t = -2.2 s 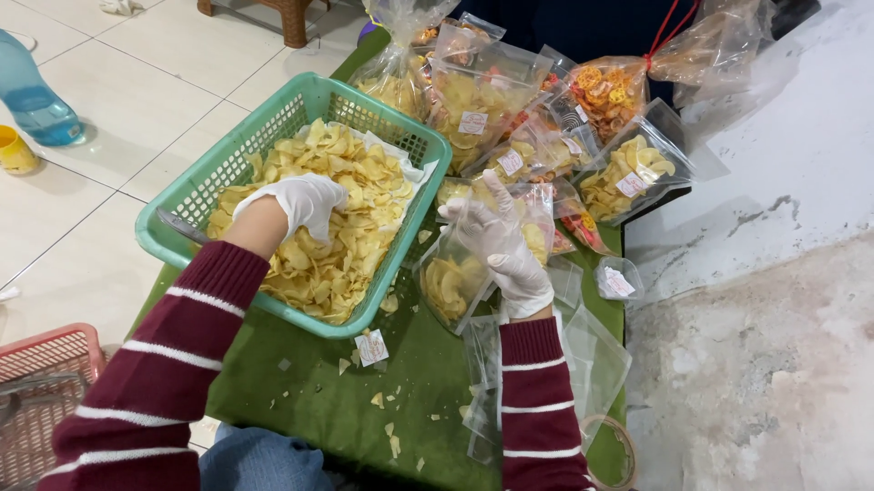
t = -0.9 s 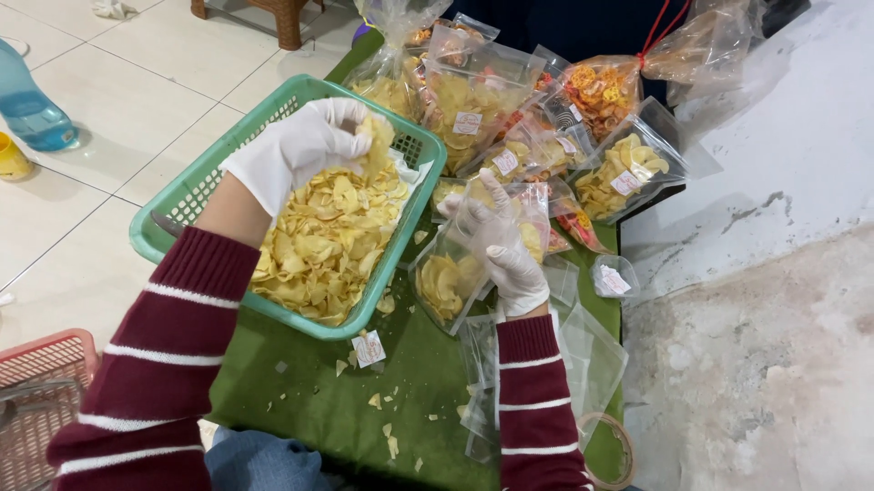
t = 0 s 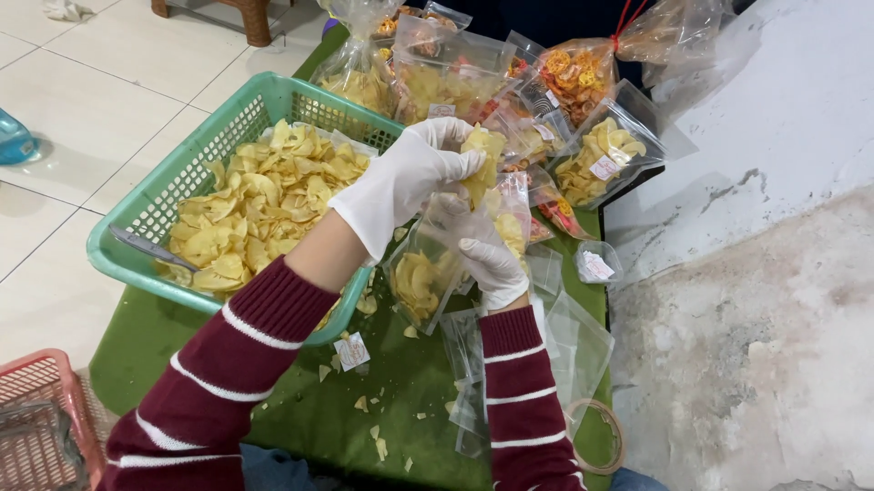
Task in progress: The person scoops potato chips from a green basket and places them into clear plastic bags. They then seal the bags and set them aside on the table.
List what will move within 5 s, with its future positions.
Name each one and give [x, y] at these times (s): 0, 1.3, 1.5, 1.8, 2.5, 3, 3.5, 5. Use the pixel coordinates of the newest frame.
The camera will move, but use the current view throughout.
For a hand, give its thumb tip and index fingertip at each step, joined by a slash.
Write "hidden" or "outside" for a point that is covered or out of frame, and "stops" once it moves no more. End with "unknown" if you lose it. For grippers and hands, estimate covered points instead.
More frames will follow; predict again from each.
clear plastic bag partly filled with chips: [430, 266] [433, 268] [431, 266] [433, 263] [434, 265] [435, 268] [471, 252] [534, 251]
handful of potato chips: [481, 160] [475, 164] [475, 164] [465, 156] [468, 185] [462, 198] hidden hidden
left hand: [491, 152]/[482, 149] [475, 149]/[466, 151] [478, 144]/[465, 143] [471, 155]/[461, 145] [472, 206]/[474, 174] [466, 218]/[466, 191] [477, 167]/[490, 144] [465, 259]/[456, 246]
right hand: [458, 245]/[468, 189] [455, 245]/[456, 180] [455, 250]/[456, 180] [457, 254]/[462, 176] [448, 241]/[447, 199] [450, 249]/[462, 174] [511, 256]/[508, 157] [586, 248]/[598, 152]

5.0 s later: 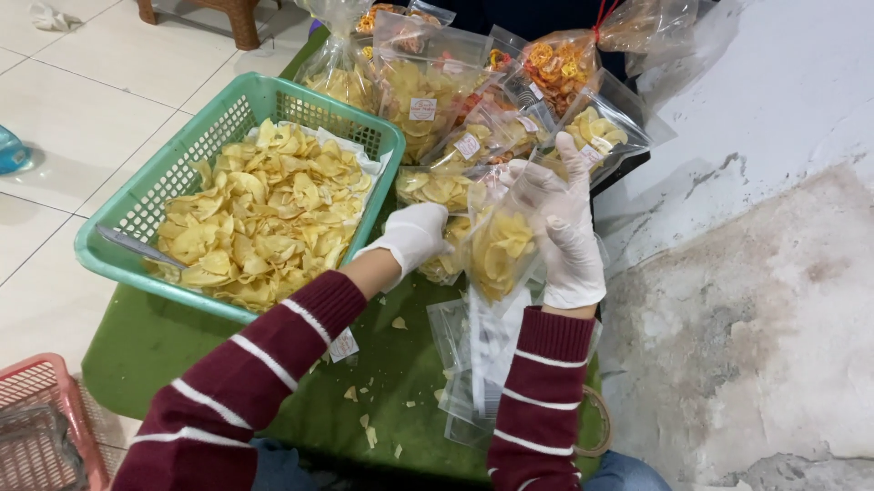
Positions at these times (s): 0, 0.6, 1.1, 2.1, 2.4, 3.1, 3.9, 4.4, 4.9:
clear plastic bag partly filled with chips: [508, 232] [491, 230] [478, 244] [441, 254] [436, 274] [432, 262] [432, 250] [424, 253] [417, 256]
left hand: [450, 247]/[441, 235] [405, 160]/[416, 161] [486, 148]/[484, 154] [404, 160]/[405, 155] [401, 207]/[405, 182] [426, 228]/[415, 181] [415, 244]/[410, 234] [413, 244]/[410, 232] [401, 226]/[395, 216]
right hand: [553, 225]/[567, 134] [565, 220]/[573, 136] [493, 220]/[509, 140] [481, 229]/[489, 158] [460, 265]/[484, 196] [446, 253]/[454, 255] [445, 246]/[456, 260] [435, 248]/[447, 262] [446, 243]/[457, 250]

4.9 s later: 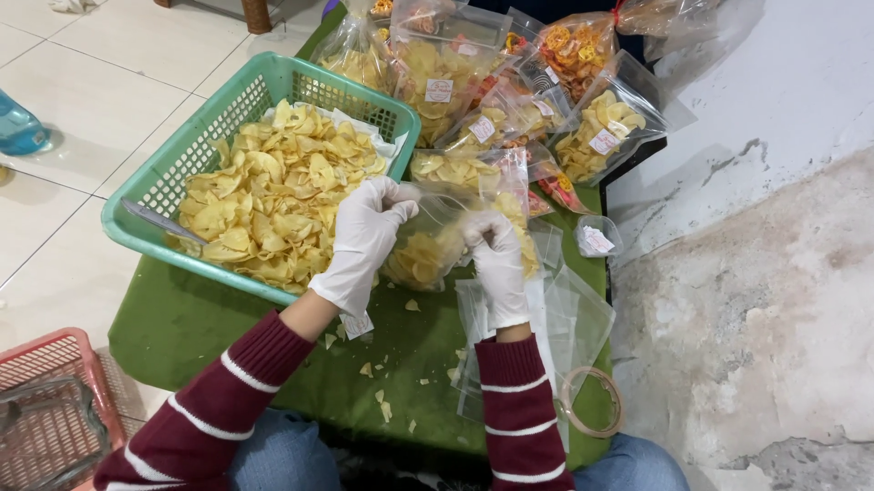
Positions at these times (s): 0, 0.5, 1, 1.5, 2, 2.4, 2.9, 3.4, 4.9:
clear plastic bag partly filled with chips: [434, 237] [434, 237] [494, 208] [489, 217] [479, 217] [479, 213] [475, 214] [492, 216] [485, 220]
left hand: [418, 207]/[413, 197] [376, 153]/[382, 142] [404, 213]/[402, 205] [423, 246]/[423, 260] [416, 250]/[416, 254] [409, 239]/[411, 247] [365, 252]/[379, 244] [416, 240]/[419, 244] [411, 238]/[418, 249]
right hand: [463, 224]/[474, 231] [469, 228]/[472, 238] [545, 220]/[540, 235] [545, 226]/[540, 232] [526, 222]/[524, 232] [529, 224]/[524, 228] [527, 227]/[527, 233] [549, 224]/[548, 230] [535, 229]/[533, 233]

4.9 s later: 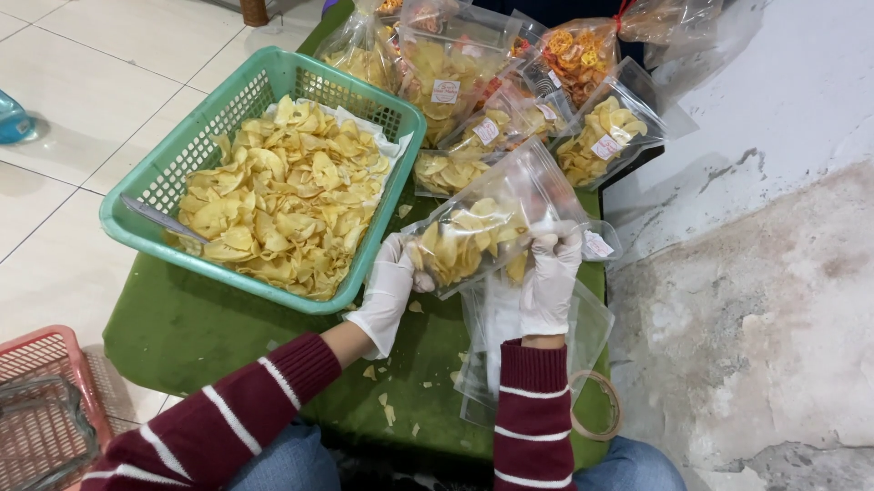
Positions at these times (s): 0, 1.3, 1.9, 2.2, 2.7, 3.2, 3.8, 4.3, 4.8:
clear plastic bag partly filled with chips: [492, 222] [484, 217] [492, 219] [490, 220] [493, 220] [465, 237] [476, 251] [465, 254] [464, 253]
left hand: [415, 239]/[421, 250] [417, 249]/[425, 261] [422, 243]/[426, 263] [421, 243]/[421, 261] [432, 249]/[417, 245] [453, 231]/[436, 176] [479, 262]/[466, 202] [367, 215]/[358, 156] [302, 293]/[334, 223]
right hand: [545, 233]/[542, 237] [545, 232]/[538, 233] [555, 227]/[542, 231] [554, 227]/[541, 232] [551, 223]/[539, 230] [508, 231]/[505, 237] [495, 235]/[498, 208] [493, 228]/[501, 236] [498, 232]/[501, 227]

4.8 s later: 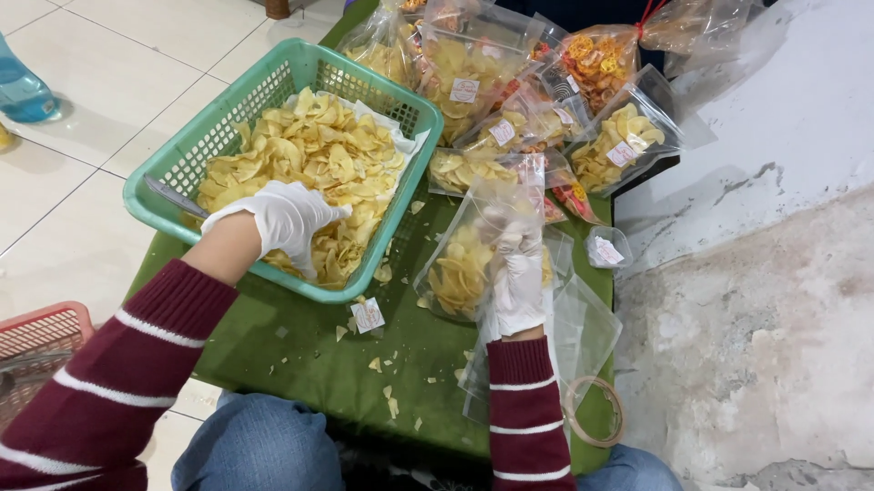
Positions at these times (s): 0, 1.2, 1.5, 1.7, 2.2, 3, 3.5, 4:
handful of potato chips: hidden [333, 174] [397, 141] [485, 130] [515, 162] [509, 209] [507, 209] hidden
left hand: [311, 282]/[346, 215] [331, 196]/[348, 160] [404, 147]/[421, 109] [481, 120]/[502, 84] [535, 163]/[535, 123] [505, 209]/[514, 194] [504, 214]/[516, 189] [511, 175]/[531, 149]

